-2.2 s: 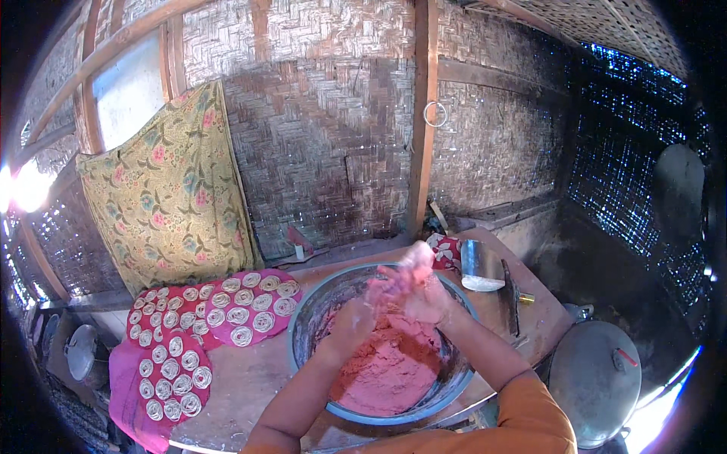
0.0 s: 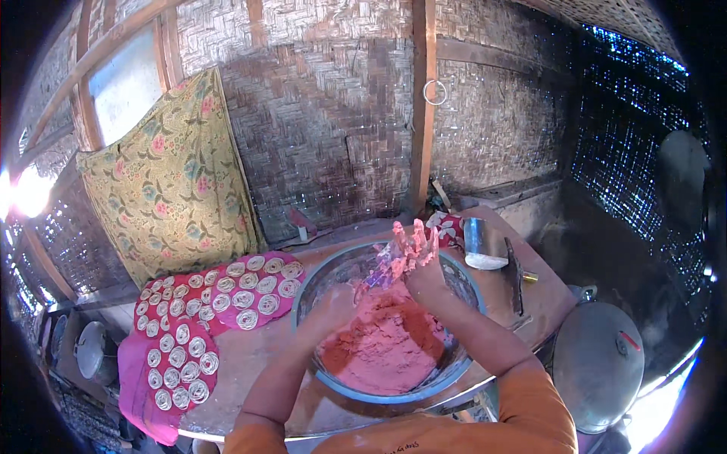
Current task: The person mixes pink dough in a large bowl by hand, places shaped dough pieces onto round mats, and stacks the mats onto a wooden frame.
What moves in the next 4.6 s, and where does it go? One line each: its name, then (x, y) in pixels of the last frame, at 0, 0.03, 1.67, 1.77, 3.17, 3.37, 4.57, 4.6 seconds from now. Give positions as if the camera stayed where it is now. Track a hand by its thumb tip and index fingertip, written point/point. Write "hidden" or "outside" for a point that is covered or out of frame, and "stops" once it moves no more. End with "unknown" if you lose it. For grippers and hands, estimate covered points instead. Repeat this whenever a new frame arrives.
purple spatula: (378, 276) (379, 275) (346, 247) (361, 253) (362, 265) (373, 273) (366, 287) (366, 286)
left hand: (360, 291)/(357, 289) (361, 292)/(358, 290) (346, 272)/(348, 272) (350, 272)/(359, 280) (353, 285)/(352, 281) (351, 285)/(351, 280) (339, 309)/(342, 297) (342, 308)/(346, 296)
right hand: (402, 260)/(388, 236) (402, 260)/(386, 238) (463, 216)/(410, 214) (473, 211)/(419, 201) (431, 269)/(408, 221) (436, 251)/(406, 218) (450, 216)/(397, 223) (450, 216)/(397, 223)

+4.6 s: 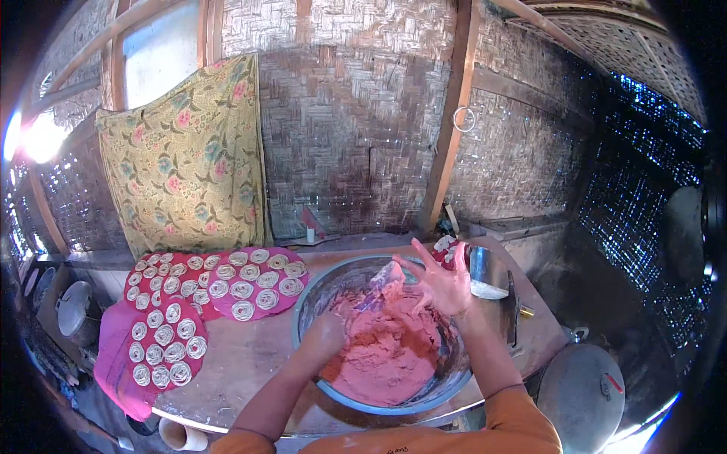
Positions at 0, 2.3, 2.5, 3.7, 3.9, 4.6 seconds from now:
purple spatula: (373, 297) (381, 291) (368, 280) (385, 283) (374, 283) (375, 286)
left hand: (346, 315)/(351, 304) (367, 305)/(375, 318) (357, 297)/(356, 300) (366, 302)/(363, 291) (358, 302)/(358, 291) (358, 309)/(358, 296)
right hand: (466, 242)/(415, 241) (465, 265)/(434, 228) (468, 265)/(437, 228) (469, 241)/(414, 237) (467, 253)/(428, 233) (464, 272)/(420, 248)

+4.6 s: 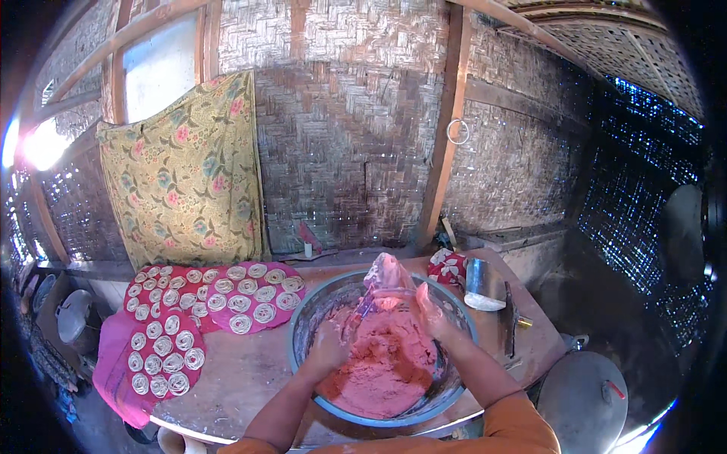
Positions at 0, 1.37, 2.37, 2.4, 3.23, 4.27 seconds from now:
purple spatula: (367, 301) hidden (385, 321) (388, 321) (386, 319) (396, 327)
left hand: (351, 323)/(350, 311) (338, 343)/(329, 349) (364, 335)/(365, 325) (370, 335)/(371, 326) (364, 336)/(367, 320) (371, 345)/(370, 335)
right hand: (453, 286)/(410, 262) (486, 251)/(448, 231) (469, 253)/(431, 238) (469, 253)/(432, 238) (473, 258)/(426, 241) (460, 258)/(416, 249)

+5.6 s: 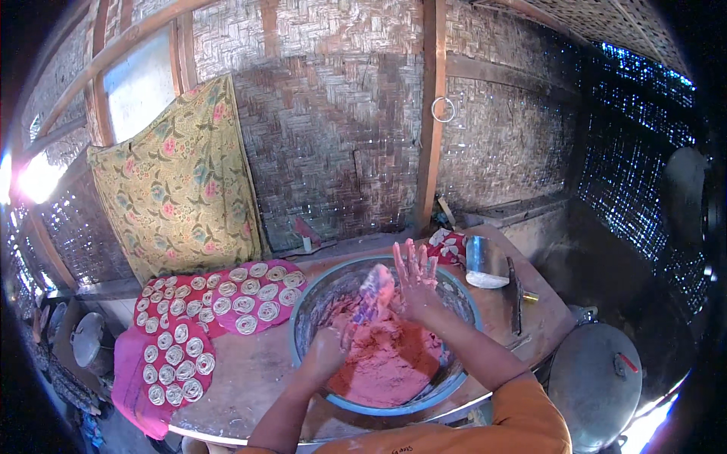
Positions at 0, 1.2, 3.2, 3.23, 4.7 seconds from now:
purple spatula: (365, 308) (362, 323) (397, 268) (407, 264) hidden
left hand: (354, 327)/(347, 321) (336, 339)/(339, 334) (368, 313)/(366, 295) (359, 314)/(356, 294) (291, 317)/(292, 305)
right hand: (380, 297)/(398, 247) (399, 336)/(395, 329) (391, 270)/(377, 277) (395, 269)/(383, 277) (363, 310)/(361, 305)

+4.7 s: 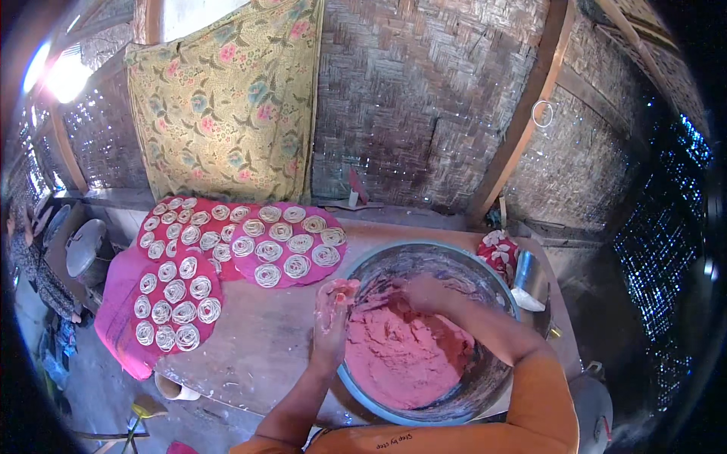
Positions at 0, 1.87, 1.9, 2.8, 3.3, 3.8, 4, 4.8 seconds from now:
large blue bowl of pink dough: (424, 334) (431, 338) (432, 339) (457, 315) (501, 285) (521, 286) (495, 283) (495, 283)
large metal lid with red handle: (588, 419) (588, 419) (588, 419) (588, 419) (588, 419) (571, 440) (571, 440) (550, 302)
left hand: (342, 297)/(345, 282) (380, 316)/(385, 298) (381, 316)/(385, 298) (359, 316)/(353, 300) (439, 277)/(430, 264) (457, 275)/(445, 257) (426, 308)/(414, 290) (317, 340)/(315, 319)
right hand: (407, 297)/(405, 289) (436, 344)/(421, 333) (435, 341)/(421, 329) (524, 294)/(517, 294) (546, 268)/(540, 273) (602, 414)/(603, 415) (602, 421)/(604, 427) (599, 286)/(594, 292)

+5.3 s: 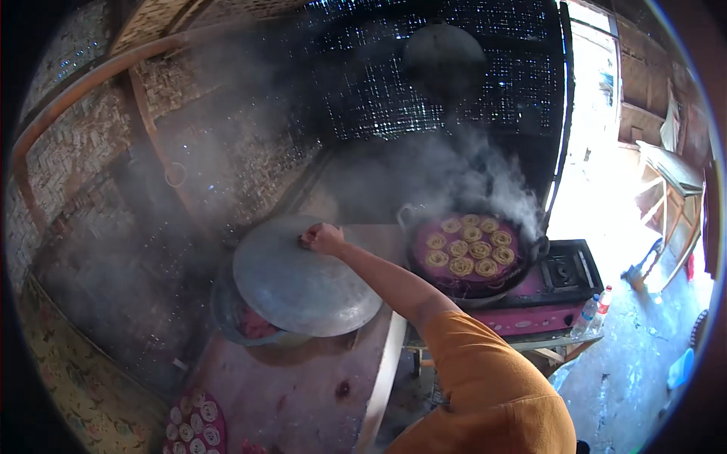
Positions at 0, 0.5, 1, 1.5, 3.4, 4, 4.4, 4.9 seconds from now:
left hand: (241, 435)/(233, 429) (295, 383)/(288, 374) (427, 322)/(400, 318) (389, 312)/(396, 316) unknown
right hand: (302, 241)/(308, 235) (319, 245)/(317, 230) (508, 332)/(501, 334) (533, 233)/(521, 238) unknown

